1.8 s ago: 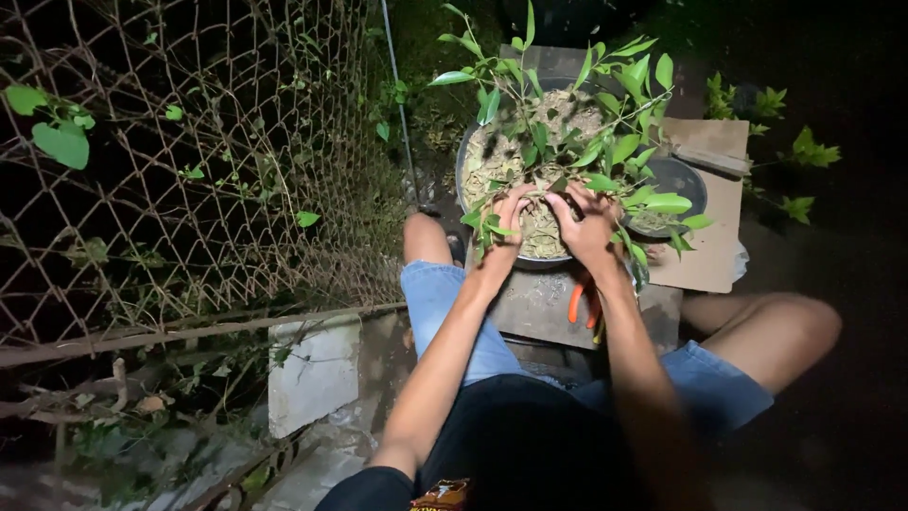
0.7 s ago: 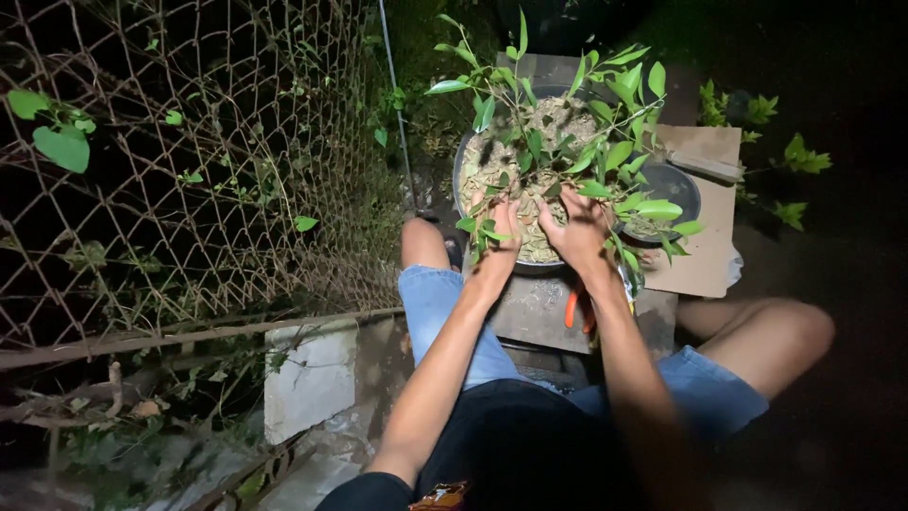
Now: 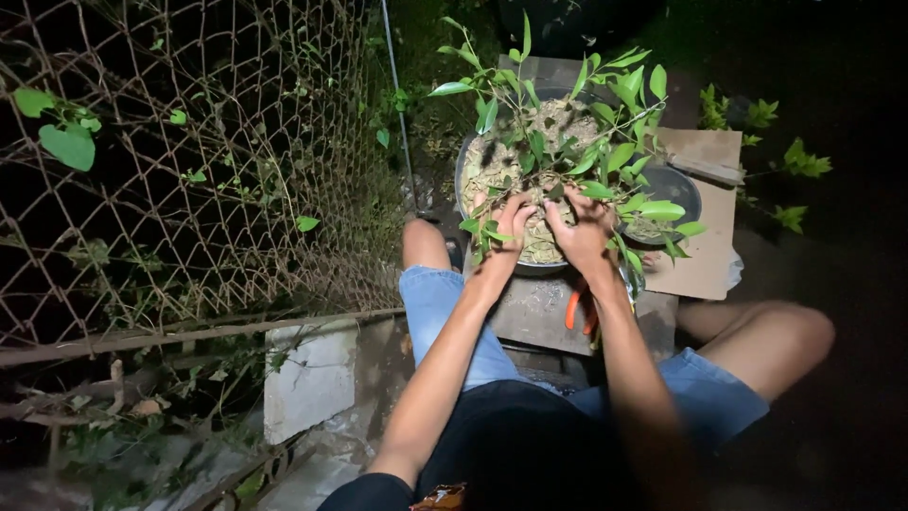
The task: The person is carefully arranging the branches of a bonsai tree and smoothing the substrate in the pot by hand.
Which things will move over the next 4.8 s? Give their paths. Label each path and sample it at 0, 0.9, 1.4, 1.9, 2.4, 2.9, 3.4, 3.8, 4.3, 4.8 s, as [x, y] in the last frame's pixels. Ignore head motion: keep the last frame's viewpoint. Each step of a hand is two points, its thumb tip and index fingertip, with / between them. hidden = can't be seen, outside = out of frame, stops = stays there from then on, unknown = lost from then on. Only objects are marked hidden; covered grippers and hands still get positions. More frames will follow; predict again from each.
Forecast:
left hand: [541, 222]/[538, 219] [523, 227]/[526, 200] [543, 221]/[536, 200] [533, 214]/[531, 209] [526, 211]/[526, 206] [532, 212]/[531, 203] [523, 209]/[530, 200] [541, 224]/[538, 204] [558, 231]/[550, 210] [557, 226]/[556, 211]
right hand: [539, 205]/[549, 195] [552, 201]/[561, 206] [551, 196]/[563, 196] [547, 208]/[552, 202] [539, 219]/[546, 204] [549, 208]/[556, 195] [549, 209]/[555, 195] [565, 215]/[563, 204] [579, 224]/[586, 221] [692, 220]/[698, 200]

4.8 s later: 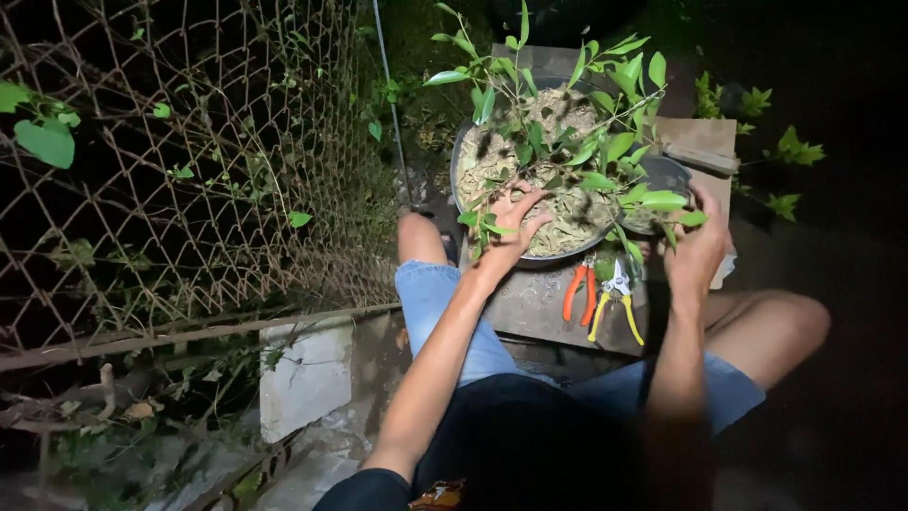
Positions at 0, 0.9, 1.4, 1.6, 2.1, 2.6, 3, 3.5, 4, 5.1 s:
left hand: [554, 218]/[553, 203] [534, 204]/[541, 191] [548, 248]/[551, 202] [546, 235]/[545, 193] [525, 235]/[507, 212] [496, 238]/[517, 231] [503, 234]/[518, 199] [536, 229]/[525, 190] [520, 211]/[522, 191] [522, 197]/[513, 185]
right hand: [690, 211]/[695, 191] [538, 208]/[550, 190] [539, 216]/[556, 195] [547, 208]/[558, 193] [541, 220]/[558, 200] [527, 226]/[529, 205] [527, 225]/[529, 216] [538, 214]/[542, 211] [538, 216]/[547, 203] [540, 207]/[554, 196]

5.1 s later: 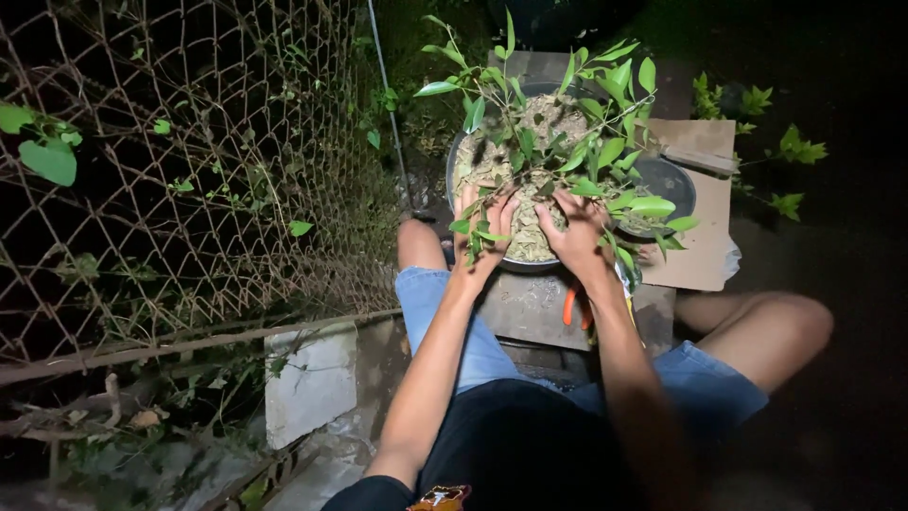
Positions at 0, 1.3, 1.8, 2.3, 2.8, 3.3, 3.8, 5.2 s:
left hand: [515, 203]/[506, 192] [502, 208]/[511, 203] [518, 205]/[520, 196] [514, 202]/[516, 198] [518, 207]/[519, 201] [525, 207]/[525, 191] [525, 207]/[523, 206] [513, 203]/[517, 198]
right hand: [534, 212]/[549, 201] [541, 208]/[550, 204] [546, 207]/[550, 195] [531, 228]/[543, 219] [538, 213]/[547, 209] [544, 208]/[549, 205] [558, 221]/[563, 217] [538, 213]/[553, 212]

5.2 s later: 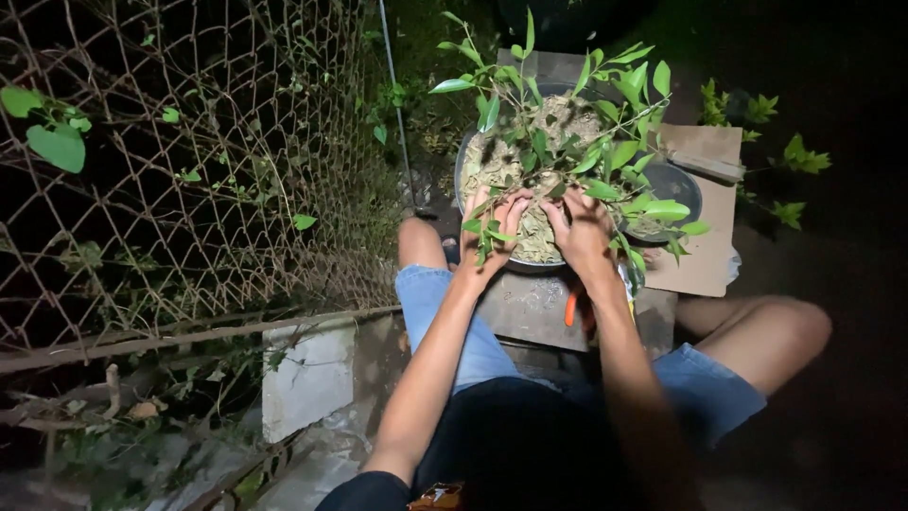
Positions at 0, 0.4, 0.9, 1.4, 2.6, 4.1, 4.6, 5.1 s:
left hand: [521, 204]/[525, 199] [557, 240]/[532, 192] [534, 207]/[537, 194] [520, 241]/[513, 200] [495, 209]/[521, 192] [542, 216]/[534, 196] [557, 236]/[548, 191] [529, 217]/[531, 195]
right hand: [543, 215]/[558, 213] [543, 208]/[556, 200] [550, 206]/[558, 195] [539, 216]/[553, 204] [592, 218]/[596, 219] [605, 220]/[577, 189] [568, 231]/[568, 216] [559, 269]/[542, 268]

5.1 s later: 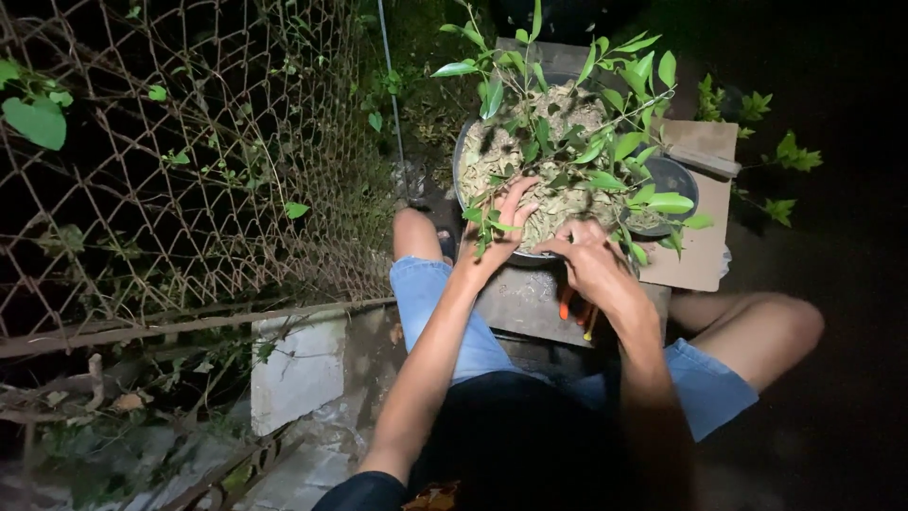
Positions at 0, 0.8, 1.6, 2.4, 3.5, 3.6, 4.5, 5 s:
left hand: [531, 208]/[533, 186] [552, 226]/[541, 185] [546, 216]/[544, 189] [526, 202]/[535, 190] [499, 233]/[503, 218] [497, 239]/[499, 227] [504, 213]/[501, 192] [489, 225]/[491, 198]
right hand: [559, 262]/[542, 261] [570, 206]/[560, 195] [650, 218]/[656, 203] [543, 233]/[560, 198] [523, 224]/[524, 193] [524, 219]/[526, 195] [521, 226]/[524, 198] [527, 213]/[534, 193]

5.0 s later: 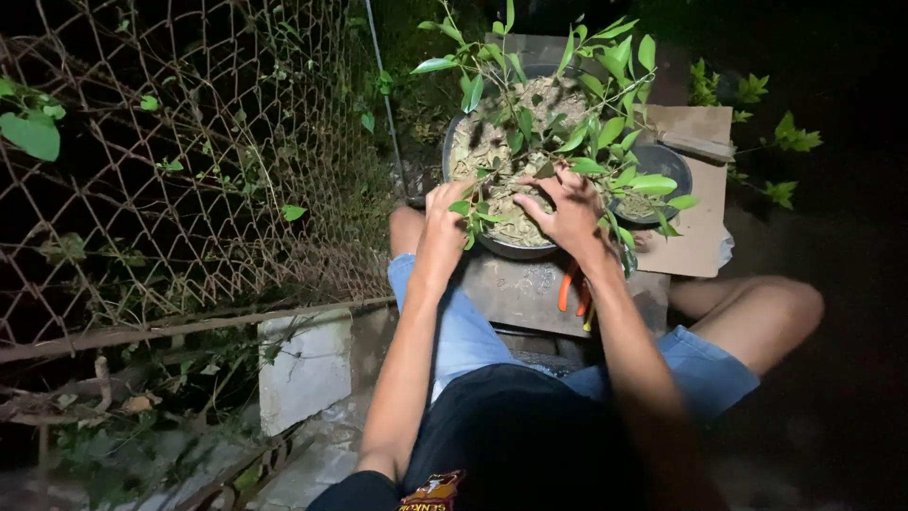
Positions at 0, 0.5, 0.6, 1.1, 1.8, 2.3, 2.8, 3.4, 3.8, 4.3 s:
left hand: [478, 218]/[478, 191] [496, 203]/[494, 190] [494, 199]/[487, 186] [498, 193]/[485, 191] [498, 172]/[487, 140] [505, 159]/[504, 149] [494, 143]/[508, 135] [501, 122]/[494, 111] [483, 168]/[485, 159] [483, 159]/[487, 154]
right hand: [517, 204]/[523, 185] [518, 210]/[517, 198] [520, 203]/[523, 193] [523, 204]/[533, 191] [526, 200]/[536, 178] [521, 204]/[530, 177] [513, 219]/[531, 188] [525, 224]/[531, 215] [522, 223]/[537, 217] [537, 230]/[542, 218]

